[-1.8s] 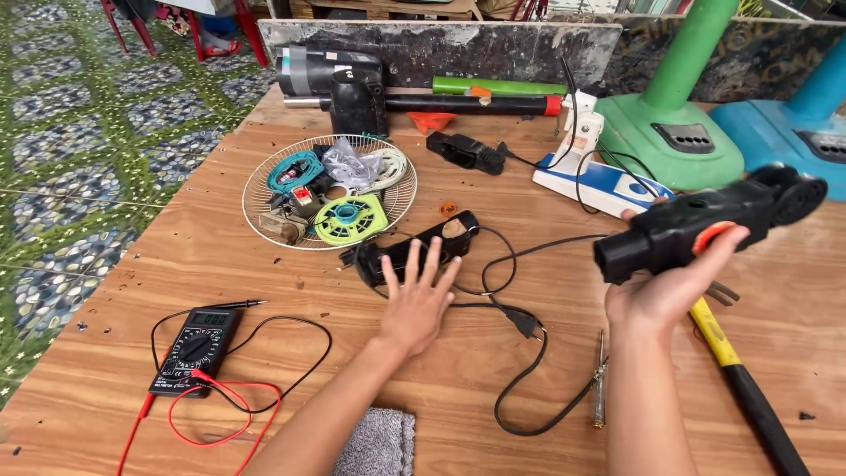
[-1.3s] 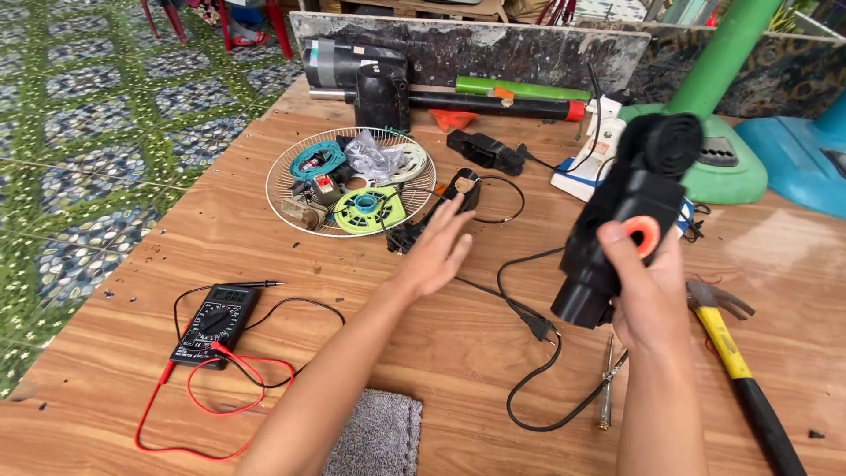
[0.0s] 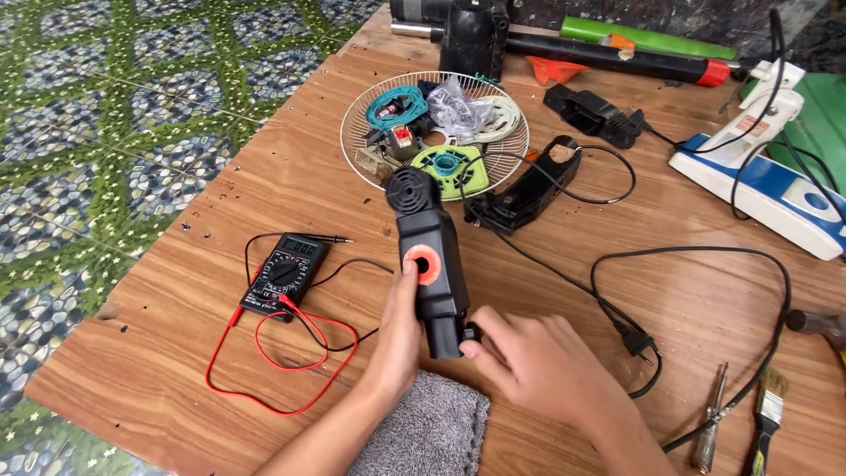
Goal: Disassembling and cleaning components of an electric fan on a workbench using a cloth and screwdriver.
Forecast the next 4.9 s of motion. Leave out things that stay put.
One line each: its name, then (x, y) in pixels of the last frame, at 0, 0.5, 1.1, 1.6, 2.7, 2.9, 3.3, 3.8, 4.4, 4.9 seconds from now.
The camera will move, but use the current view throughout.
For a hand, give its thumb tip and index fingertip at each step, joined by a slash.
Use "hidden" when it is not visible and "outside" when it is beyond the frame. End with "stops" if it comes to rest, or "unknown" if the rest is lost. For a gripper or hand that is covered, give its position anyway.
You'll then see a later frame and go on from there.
black fan neck housing with orange ring: (430, 262) (409, 270) (403, 279) (395, 292) (399, 296) (402, 294) (416, 286) (405, 282) stops
left hand: (409, 264)/(418, 247) (376, 289)/(411, 268) (374, 315)/(406, 322) (370, 334)/(396, 314) (375, 338)/(397, 290) (377, 338)/(401, 292) (384, 312)/(413, 297) (376, 306)/(406, 286) (374, 302)/(403, 274) (381, 312)/(410, 295)
right hand: (467, 351)/(488, 344) (435, 378)/(465, 360) (438, 375)/(467, 378) (444, 374)/(459, 370) (444, 381)/(465, 388) (449, 380)/(470, 390) (447, 390)/(455, 382) (451, 374)/(465, 378) (445, 385)/(464, 363) (449, 381)/(475, 381)

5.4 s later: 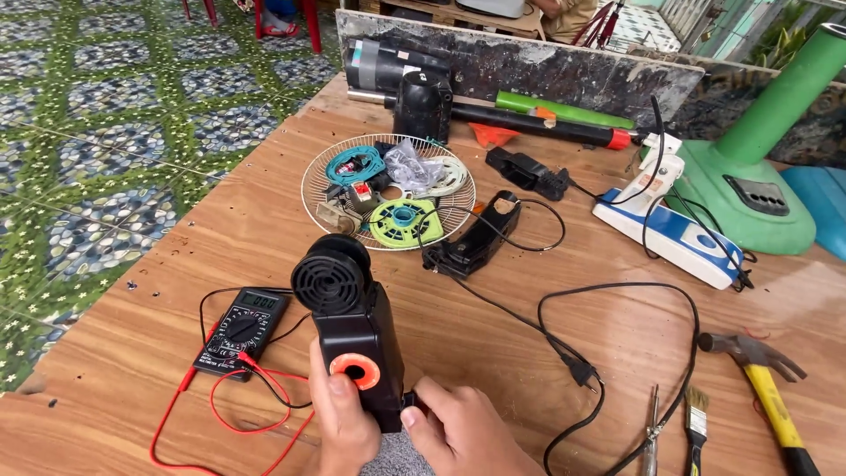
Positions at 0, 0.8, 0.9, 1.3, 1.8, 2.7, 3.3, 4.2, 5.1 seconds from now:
black fan neck housing with orange ring: (357, 337) (376, 350) (376, 349) (378, 342) (371, 349) (391, 343) (492, 319) (498, 353) (462, 335)
left hand: (337, 378)/(358, 343) (352, 390)/(373, 347) (353, 389)/(375, 348) (353, 373)/(380, 347) (345, 389)/(369, 341) (348, 353)/(381, 372) (414, 378)/(431, 390) (461, 445)/(424, 441) (469, 436)/(456, 434)
right hand: (406, 412)/(431, 422) (404, 436)/(425, 422) (404, 437)/(426, 420) (405, 434)/(424, 421) (414, 437)/(440, 437) (425, 411)/(428, 365) (508, 344)/(501, 310) (499, 416)/(510, 335) (474, 369)/(477, 312)

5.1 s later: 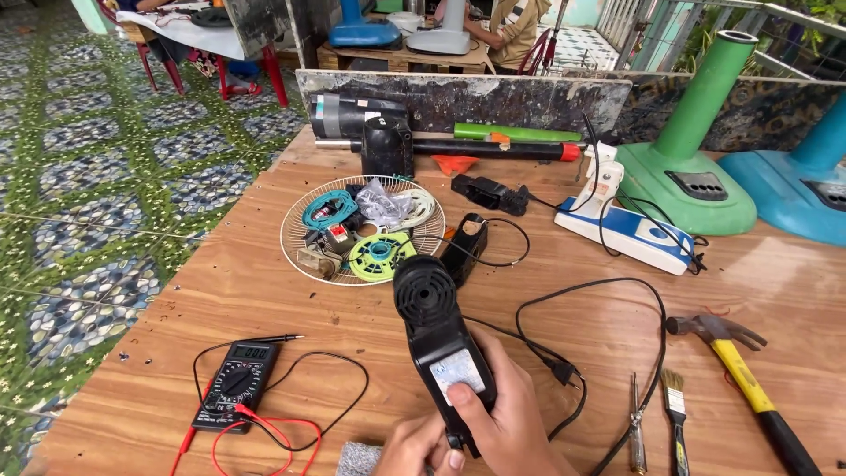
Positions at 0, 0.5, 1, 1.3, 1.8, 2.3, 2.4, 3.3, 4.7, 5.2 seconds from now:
black fan neck housing with orange ring: (444, 354) (432, 366) (456, 361) (494, 386) (533, 395) (458, 355) (448, 346) (458, 372) (451, 372) (441, 380)
clear-handled screwdriver with brass cap: (636, 423) (636, 423) (636, 423) (636, 423) (636, 423) (636, 423) (636, 423) (635, 360) (507, 347) (432, 361)
left hand: (463, 448)/(453, 450) (469, 447)/(453, 462) (477, 468)/(456, 468) outside/(480, 468) outside/(476, 450) (447, 412)/(432, 365) (443, 400)/(413, 354) (443, 419)/(427, 338) (409, 380)/(405, 380) (420, 405)/(409, 381)
right hand: (454, 382)/(454, 331) (443, 397)/(445, 339) (462, 376)/(466, 340) (508, 406)/(511, 365) (518, 441)/(538, 390) (638, 423)/(602, 432) (695, 442)/(672, 444) (660, 374)/(670, 348) (524, 346)/(529, 323) (450, 361)/(441, 342)

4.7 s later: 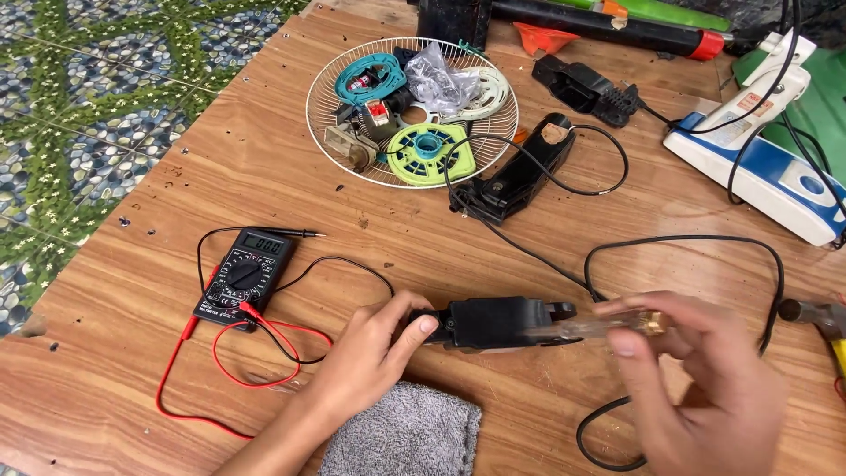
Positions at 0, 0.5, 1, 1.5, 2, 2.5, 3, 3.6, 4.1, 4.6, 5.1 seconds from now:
black fan neck housing with orange ring: (489, 323) (474, 328) (472, 326) (472, 326) (470, 328) (484, 324) (491, 324) (470, 321) stops
clear-handled screwdriver with brass cap: (588, 327) (474, 321) (451, 299) (452, 294) (457, 302) (465, 307) (489, 294) (461, 305) (458, 310) (448, 314) (434, 321)
left hand: (434, 324)/(429, 317) (442, 352)/(433, 320) (443, 353)/(437, 314) (441, 353)/(438, 317) (440, 355)/(436, 318) (435, 349)/(435, 306) (412, 322)/(427, 312) (425, 356)/(425, 321) (437, 358)/(417, 329) stops
right hand: (615, 331)/(633, 299) (498, 325)/(490, 297) (464, 299)/(452, 272) (466, 291)/(455, 269) (475, 299)/(460, 277) (484, 307)/(467, 287) (506, 291)/(494, 268) (473, 308)/(475, 275) (459, 304)/(482, 287) (449, 317)/(465, 288) (419, 319)/(434, 305)

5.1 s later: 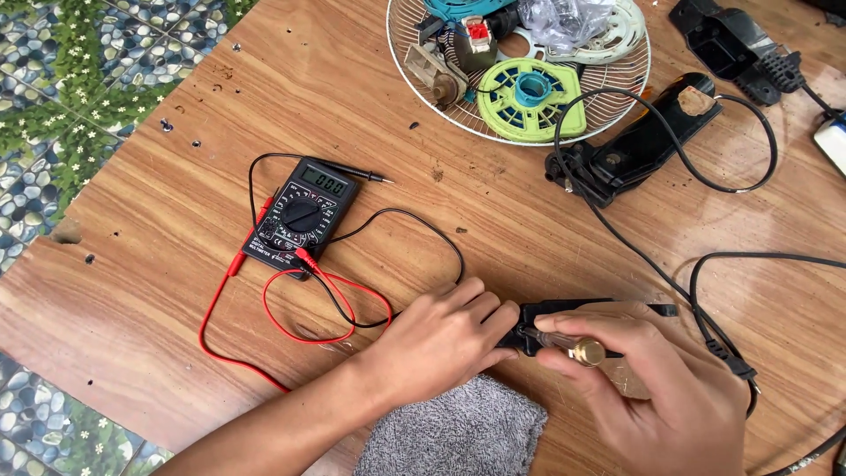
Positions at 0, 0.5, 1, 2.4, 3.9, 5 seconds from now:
black fan neck housing with orange ring: (558, 325) (560, 334) (562, 334) (559, 339) stops
clear-handled screwdriver with brass cap: (562, 344) (580, 338) (573, 344) (585, 345) (586, 349) (578, 347)
right hand: (546, 339)/(566, 326) (554, 327)/(593, 323) (558, 340)/(577, 325) (582, 350)/(563, 326) (593, 367)/(583, 323) (572, 334)/(587, 324)

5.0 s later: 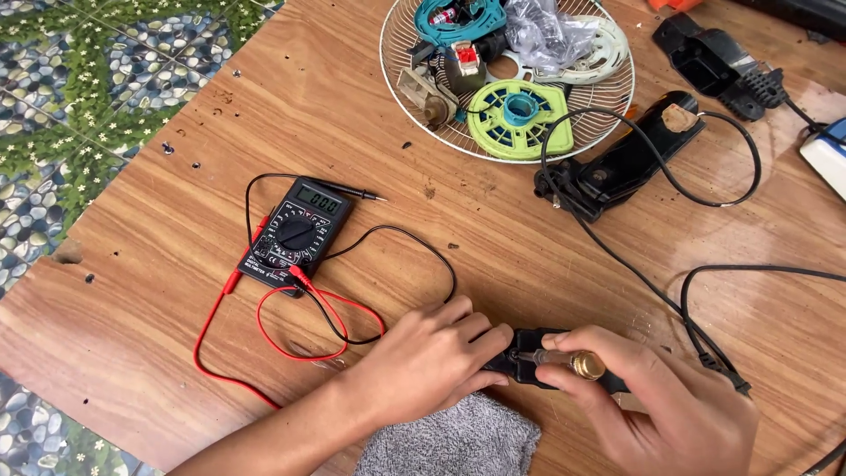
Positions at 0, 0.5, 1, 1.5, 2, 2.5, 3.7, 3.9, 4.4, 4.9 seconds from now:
clear-handled screwdriver with brass cap: (555, 360) (568, 353) (550, 382) (554, 365) (580, 373) (565, 375) (567, 393) (562, 383) (556, 368) hidden
left hand: (511, 384)/(491, 346) (506, 383)/(498, 341) (506, 382)/(495, 342) (505, 383)/(504, 337) (501, 381)/(506, 341) (503, 376)/(498, 343) (497, 377)/(507, 334) (500, 375)/(507, 328) (501, 371)/(502, 325) (505, 376)/(507, 335)
right hand: (549, 347)/(563, 336) (576, 369)/(548, 329) (533, 384)/(554, 331) (561, 367)/(551, 353) (570, 386)/(571, 338) (559, 389)/(559, 348) (554, 420)/(575, 393) (569, 419)/(567, 386) (527, 387)/(570, 371) (511, 401)/(552, 394)

